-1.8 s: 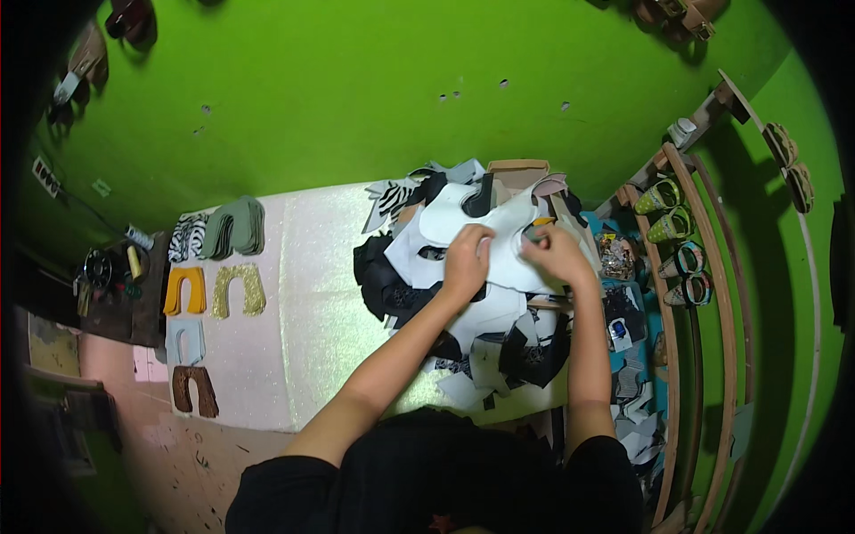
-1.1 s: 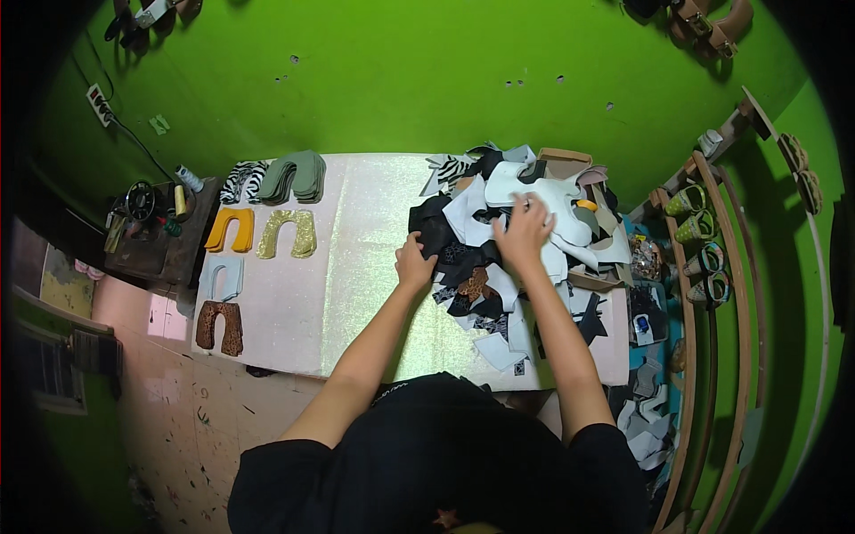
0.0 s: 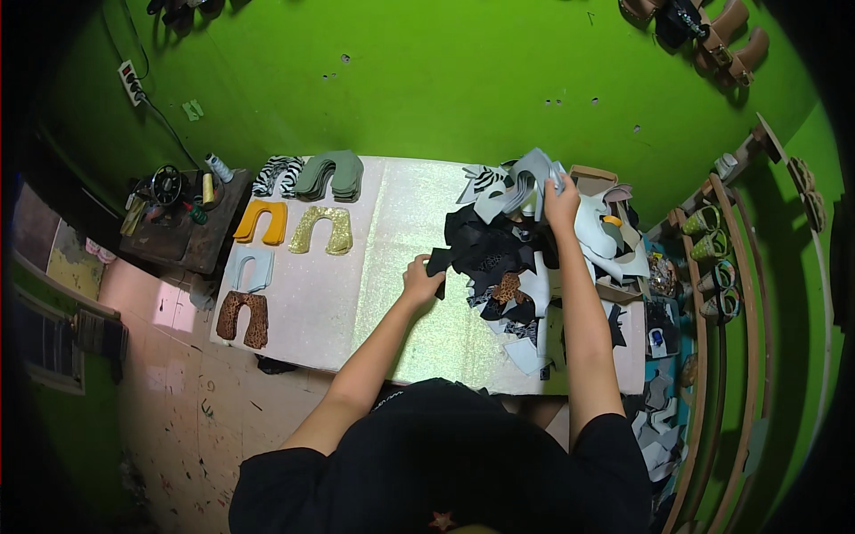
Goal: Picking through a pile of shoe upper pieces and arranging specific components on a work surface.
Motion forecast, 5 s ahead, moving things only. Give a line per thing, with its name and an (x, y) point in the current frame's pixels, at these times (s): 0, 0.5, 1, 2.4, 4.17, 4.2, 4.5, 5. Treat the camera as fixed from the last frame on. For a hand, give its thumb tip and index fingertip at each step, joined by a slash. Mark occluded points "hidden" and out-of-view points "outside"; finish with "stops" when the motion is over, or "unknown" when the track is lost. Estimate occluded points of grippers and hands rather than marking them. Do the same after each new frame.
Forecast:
light grey shoe upper: (521, 180) (503, 211) (465, 252) (395, 266) (323, 276) (325, 277) (325, 276) (300, 270)
light grey shoe upper: hidden hidden hidden (528, 202) (336, 279) (338, 280) (336, 279) (314, 271)
left hand: (444, 274)/(429, 256) (436, 279)/(422, 260) (459, 269)/(456, 255) (398, 267)/(407, 256) (335, 276)/(337, 248) (335, 279)/(336, 249) (323, 271)/(336, 272) (298, 294)/(314, 280)
right hand: (548, 179)/(557, 173) (503, 231)/(512, 204) (468, 256)/(465, 260) (551, 199)/(555, 205) (338, 299)/(336, 270) (341, 298)/(336, 270) (343, 282)/(341, 277) (324, 265)/(325, 262)

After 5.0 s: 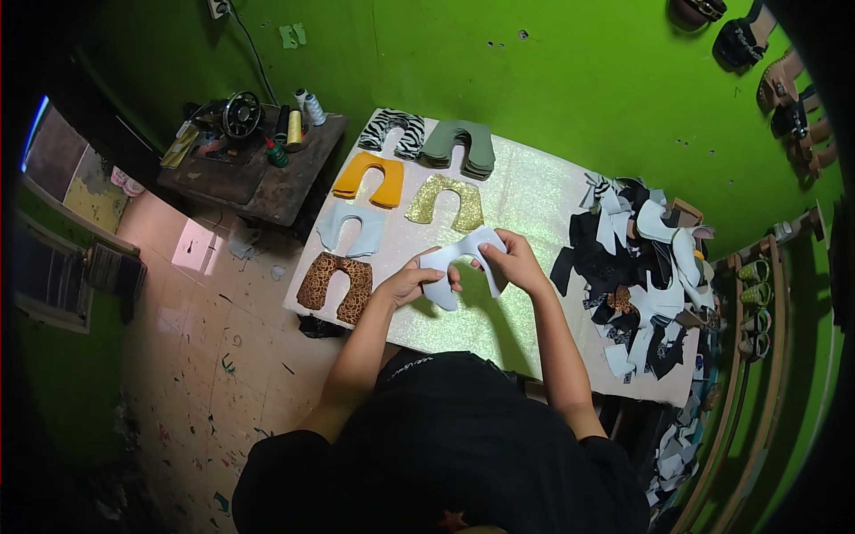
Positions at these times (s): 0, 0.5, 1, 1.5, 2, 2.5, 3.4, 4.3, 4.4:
light grey shoe upper: (461, 250) (447, 266) (458, 273) (451, 268) (443, 274) (428, 253) (347, 220) stops
light grey shoe upper: (462, 251) (450, 269) (461, 277) (454, 272) (446, 278) (434, 258) (349, 224) (354, 215) (351, 216)
left hand: (440, 273)/(454, 260) (435, 271)/(448, 282) (454, 294)/(458, 301) (450, 280)/(457, 288) (440, 283)/(451, 296) (410, 271)/(429, 278) (328, 230)/(324, 227) (380, 257)/(378, 240) (380, 259)/(377, 241)
right hand: (480, 247)/(475, 243) (464, 271)/(455, 267) (460, 283)/(465, 277) (458, 285)/(463, 240) (455, 291)/(457, 240) (455, 255)/(454, 251) (372, 244)/(382, 236) (389, 254)/(391, 242) (402, 259)/(402, 250)

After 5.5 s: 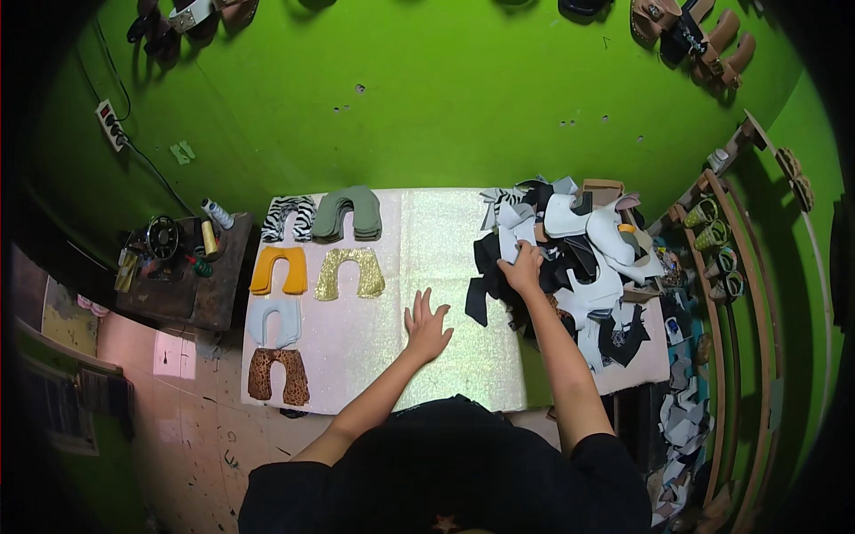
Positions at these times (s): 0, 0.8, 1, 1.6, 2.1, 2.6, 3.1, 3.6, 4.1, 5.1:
light grey shoe upper: (514, 238) (555, 204) (558, 200) (500, 239) (464, 236) (455, 246) (444, 273) (425, 270) (438, 288) (428, 304)
light grey shoe upper: hidden hidden hidden hidden (532, 233) (517, 223) (512, 223) (477, 267) (444, 288) (438, 307)
right hand: (502, 261)/(521, 243) (565, 207)/(568, 201) (571, 198)/(574, 192) (521, 255)/(525, 222) (547, 250)/(552, 239) (531, 219)/(535, 217) (514, 212)/(515, 225) (481, 252)/(483, 256) (448, 289)/(444, 275) (451, 322)/(441, 298)

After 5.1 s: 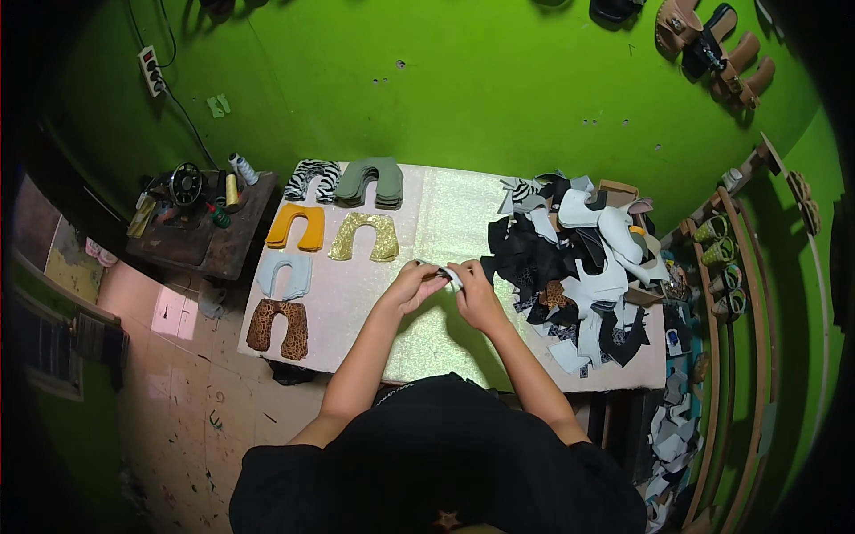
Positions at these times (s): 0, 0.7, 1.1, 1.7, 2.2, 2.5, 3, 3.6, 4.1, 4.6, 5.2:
light grey shoe upper: (440, 271) (429, 263) (418, 292) (415, 309) (417, 284) (421, 288) (412, 287) (443, 303) (452, 312) (428, 298) (383, 274)
light grey shoe upper: (449, 275) (436, 256) (425, 290) (422, 307) (425, 283) (438, 287) (479, 271) (453, 283) (462, 292) (430, 295) (387, 273)
left hand: (433, 264)/(435, 263) (416, 278)/(414, 266) (418, 282)/(425, 277) (415, 287)/(414, 283) (427, 282)/(412, 267) (421, 281)/(408, 267) (404, 280)/(400, 255) (441, 294)/(450, 274) (452, 309)/(458, 280) (422, 286)/(413, 262) (369, 297)/(355, 273)
right hand: (460, 290)/(453, 266) (445, 265)/(450, 251) (433, 285)/(433, 266) (432, 294)/(433, 286) (417, 306)/(427, 274) (426, 307)/(437, 269) (479, 270)/(476, 269) (459, 279)/(456, 276) (462, 291)/(459, 286) (454, 281)/(453, 266) (397, 285)/(386, 277)

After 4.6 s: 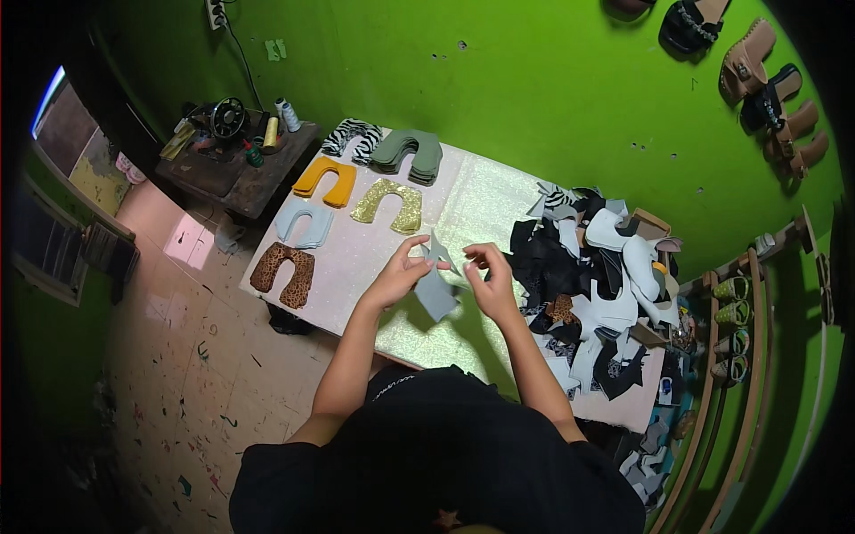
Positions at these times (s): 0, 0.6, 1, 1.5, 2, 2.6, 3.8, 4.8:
light grey shoe upper: (436, 278) (397, 244) (373, 233) (353, 243) (319, 216) (310, 212) stops
light grey shoe upper: (438, 275) (403, 244) (379, 231) (358, 244) (321, 217) (311, 213) stops
left hand: (433, 264)/(431, 239) (379, 263)/(372, 237) (362, 257)/(377, 244) (336, 253)/(347, 235) (298, 227)/(302, 220) (293, 234)/(283, 215) (294, 232)/(279, 223) (299, 222)/(293, 212)
right hand: (465, 267)/(468, 252) (409, 258)/(401, 247) (389, 245)/(385, 235) (367, 265)/(367, 252) (342, 231)/(345, 228) (326, 239)/(338, 233) (329, 233)/(338, 223) (347, 254)/(352, 249)

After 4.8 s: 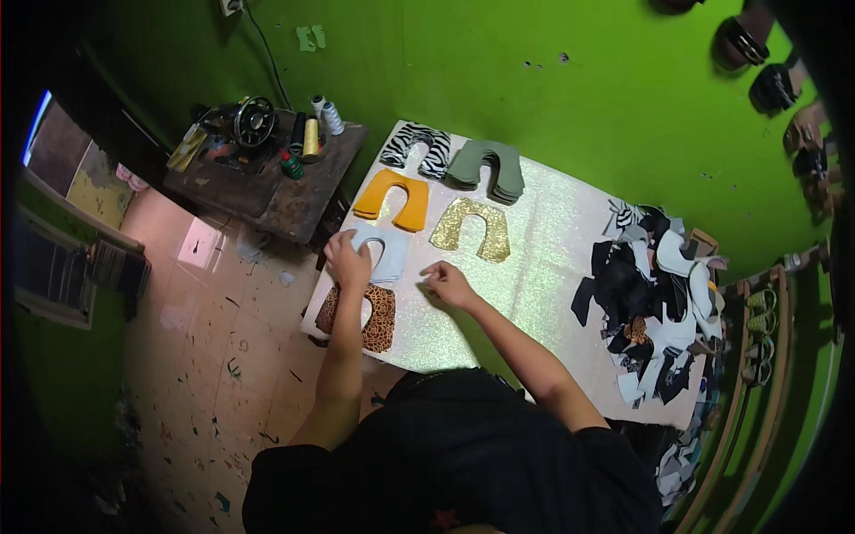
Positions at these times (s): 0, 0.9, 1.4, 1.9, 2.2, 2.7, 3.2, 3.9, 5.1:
light grey shoe upper: hidden (646, 258) (645, 249) (628, 234) (670, 234) (704, 237) (628, 280) (530, 301) (421, 259)
left hand: (363, 247)/(355, 235) (558, 309)/(561, 298) (595, 278)/(598, 264) (593, 272)/(596, 259) (601, 270)/(602, 257) (640, 257)/(638, 250) (605, 285)/(611, 274) (518, 284)/(526, 290) (403, 273)/(410, 264)
right hand: (425, 282)/(428, 274) (614, 302)/(636, 287) (633, 260)/(634, 265) (626, 234)/(628, 232) (671, 234)/(672, 233) (717, 246)/(714, 244) (637, 294)/(648, 288) (534, 308)/(538, 283) (439, 272)/(437, 273)

